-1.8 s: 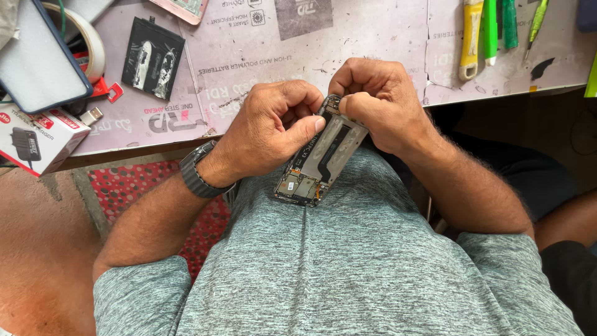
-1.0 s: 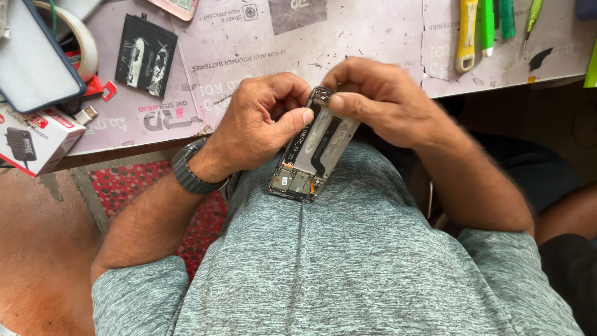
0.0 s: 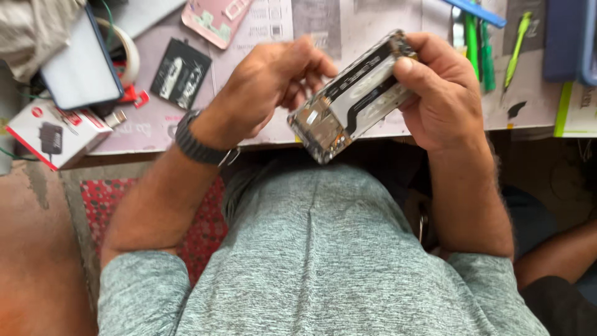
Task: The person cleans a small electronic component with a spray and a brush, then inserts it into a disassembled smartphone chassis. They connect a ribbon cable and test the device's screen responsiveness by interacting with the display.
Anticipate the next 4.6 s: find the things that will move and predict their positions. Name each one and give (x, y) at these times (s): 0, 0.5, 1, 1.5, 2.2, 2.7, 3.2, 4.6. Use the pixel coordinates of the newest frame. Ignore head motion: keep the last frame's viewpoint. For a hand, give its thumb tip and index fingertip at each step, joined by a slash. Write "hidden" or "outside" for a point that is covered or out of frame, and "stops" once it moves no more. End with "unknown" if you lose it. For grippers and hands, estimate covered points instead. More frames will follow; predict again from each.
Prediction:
disassembled smartphone chassis: (353, 96) (349, 89) (345, 108) (337, 124) (334, 142) stops
left hand: (302, 46)/(329, 75) (315, 97)/(317, 78) (308, 107)/(318, 98) (311, 118)/(313, 116) (312, 134)/(314, 135) (314, 127)/(312, 130) (319, 126)/(316, 130) (321, 127)/(315, 129)
right hand: (403, 64)/(391, 53) (402, 73)/(395, 53) (397, 92)/(390, 75) (385, 110)/(377, 98) (344, 129)/(349, 118) (341, 130)/(344, 117) (341, 128)/(342, 117) (348, 128)/(347, 117)

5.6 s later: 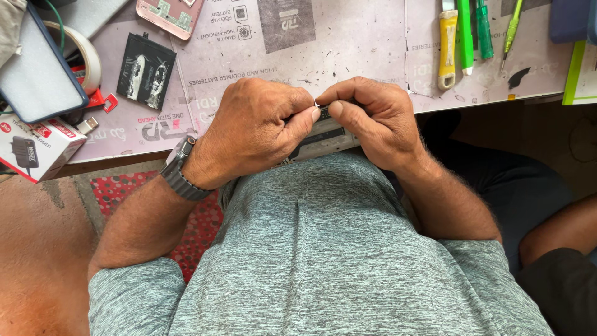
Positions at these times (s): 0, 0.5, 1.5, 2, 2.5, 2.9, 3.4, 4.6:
disassembled smartphone chassis: (320, 135) (319, 137) (313, 142) (314, 138) (310, 127) (305, 121) (301, 114) (318, 89)
left hand: (315, 111)/(304, 122) (319, 109)/(302, 122) (318, 106)/(312, 111) (320, 107)/(310, 107) (323, 94)/(316, 94) (321, 85)/(307, 88) (326, 75)/(304, 84) (332, 59)/(321, 60)
right hand: (333, 107)/(323, 101) (345, 116)/(325, 94) (347, 110)/(323, 93) (346, 101)/(322, 94) (353, 75)/(328, 75) (368, 83)/(366, 50) (423, 137)/(469, 108) (307, 118)/(348, 83)

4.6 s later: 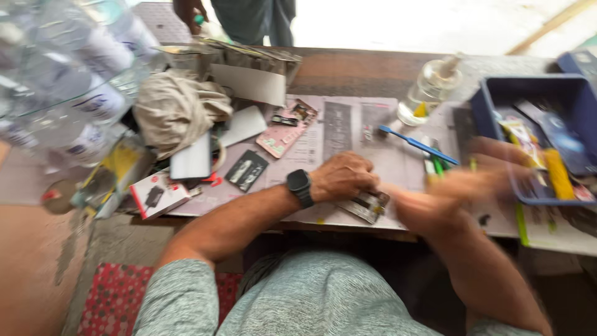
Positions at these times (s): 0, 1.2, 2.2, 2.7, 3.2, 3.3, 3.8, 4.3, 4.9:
disassembled smartphone chassis: (362, 202) (360, 212) (353, 183) (362, 183) (341, 165) (342, 168) (356, 185) stops
small black electronic component: (285, 120) (285, 120) (285, 120) (285, 120) (285, 120) (285, 120) (285, 120) (292, 136) (333, 147)
left hand: (373, 186)/(366, 186) (355, 208)/(363, 170) (327, 206)/(319, 175) (329, 207)/(323, 175) (318, 205)/(307, 183) (318, 208)/(306, 188) (323, 220)/(301, 222) (321, 225)/(300, 227) (336, 153)/(333, 134)
right hand: (368, 200)/(397, 177) (265, 186)/(305, 170) (379, 221)/(368, 172) (381, 212)/(373, 169) (353, 199)/(358, 162) (348, 202)/(358, 165) (314, 149)/(318, 142) (296, 142)/(297, 132) (345, 154)/(344, 148)

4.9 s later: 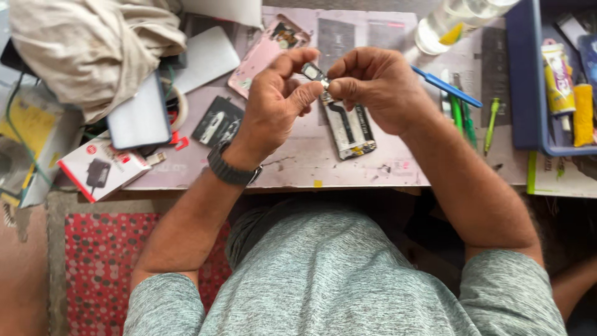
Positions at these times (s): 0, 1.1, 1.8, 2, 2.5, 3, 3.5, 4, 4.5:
small black electronic component: (318, 77) (368, 59) (382, 37) (382, 35) (377, 35) (356, 28) (353, 22) (363, 17) (362, 12)
blue toothbrush: (440, 85) (424, 67) (423, 119) stops
clear spray bottle: (452, 23) (452, 23) (452, 23) (452, 23) (455, 17) (397, 146) (454, 17) outside (436, 49)
left hand: (322, 85)/(317, 57) (345, 50)/(336, 57) (355, 19)/(346, 24) (354, 18)/(345, 19) (341, 30)/(352, 6) (318, 22)/outside (320, 12)/outside (329, 11)/outside (326, 6)/outside
right hand: (334, 85)/(332, 77) (422, 74)/(428, 68) (426, 59)/(456, 47) (466, 2)/outside (426, 33)/outside (444, 145)/(412, 56) (432, 28)/outside (404, 8)/outside (437, 59)/outside

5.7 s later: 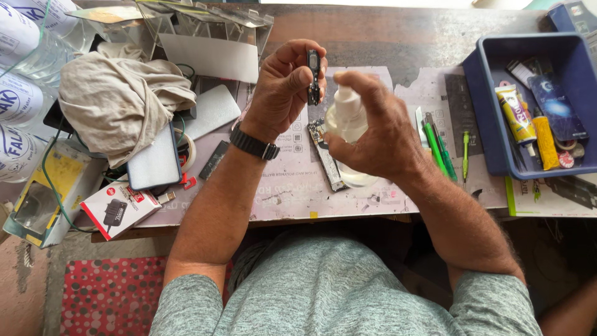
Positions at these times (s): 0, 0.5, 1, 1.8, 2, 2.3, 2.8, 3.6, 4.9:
small black electronic component: (313, 77) (319, 86) (325, 90) (318, 89) (318, 88) (328, 100) (321, 93) (303, 77) (331, 95)
blue toothbrush: (394, 145) (394, 145) (394, 145) (353, 120) (352, 119) (360, 105) (357, 91) (355, 115) (352, 106)
clear spray bottle: (351, 135) (379, 96) (411, 67) stops
left hand: (305, 73)/(320, 51) (312, 82)/(328, 61) (318, 87)/(329, 69) (313, 88)/(319, 69) (313, 88)/(319, 69) (323, 100)/(327, 83) (315, 92)/(321, 74) (299, 76)/(302, 58) (324, 89)/(326, 73)
right hand: (332, 128)/(343, 74) (361, 82)/(395, 36) (405, 74)/(451, 50) (359, 136)/(361, 116) (362, 132)/(362, 114) (366, 123)/(365, 104) (357, 112)/(359, 92) (353, 130)/(356, 109) (353, 124)/(357, 103)

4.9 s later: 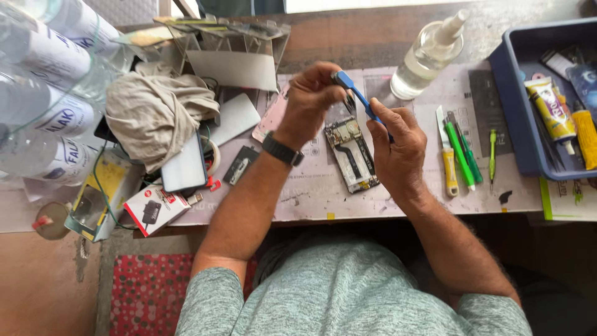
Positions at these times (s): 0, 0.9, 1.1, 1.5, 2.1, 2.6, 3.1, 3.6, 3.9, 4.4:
small black electronic component: (346, 95) (281, 54) (242, 47) (368, 108) (359, 144) (382, 182) (366, 206) stops
blue toothbrush: (368, 105) (399, 115) (421, 173) stops
left hand: (339, 90)/(342, 75) (262, 48)/(268, 38) (221, 44)/(234, 35) (360, 103)/(364, 91) (351, 159)/(358, 137) (332, 209)/(327, 189) (347, 221)/(344, 197) (351, 220)/(348, 200) (352, 221)/(347, 201) (354, 222)/(352, 206)
right hand: (370, 123)/(373, 103) (406, 130)/(406, 115) (408, 124)/(409, 111) (380, 112)/(367, 106) (373, 151)/(368, 137) (386, 186)/(386, 175) (378, 210)/(374, 198) (371, 210)/(370, 200) stops

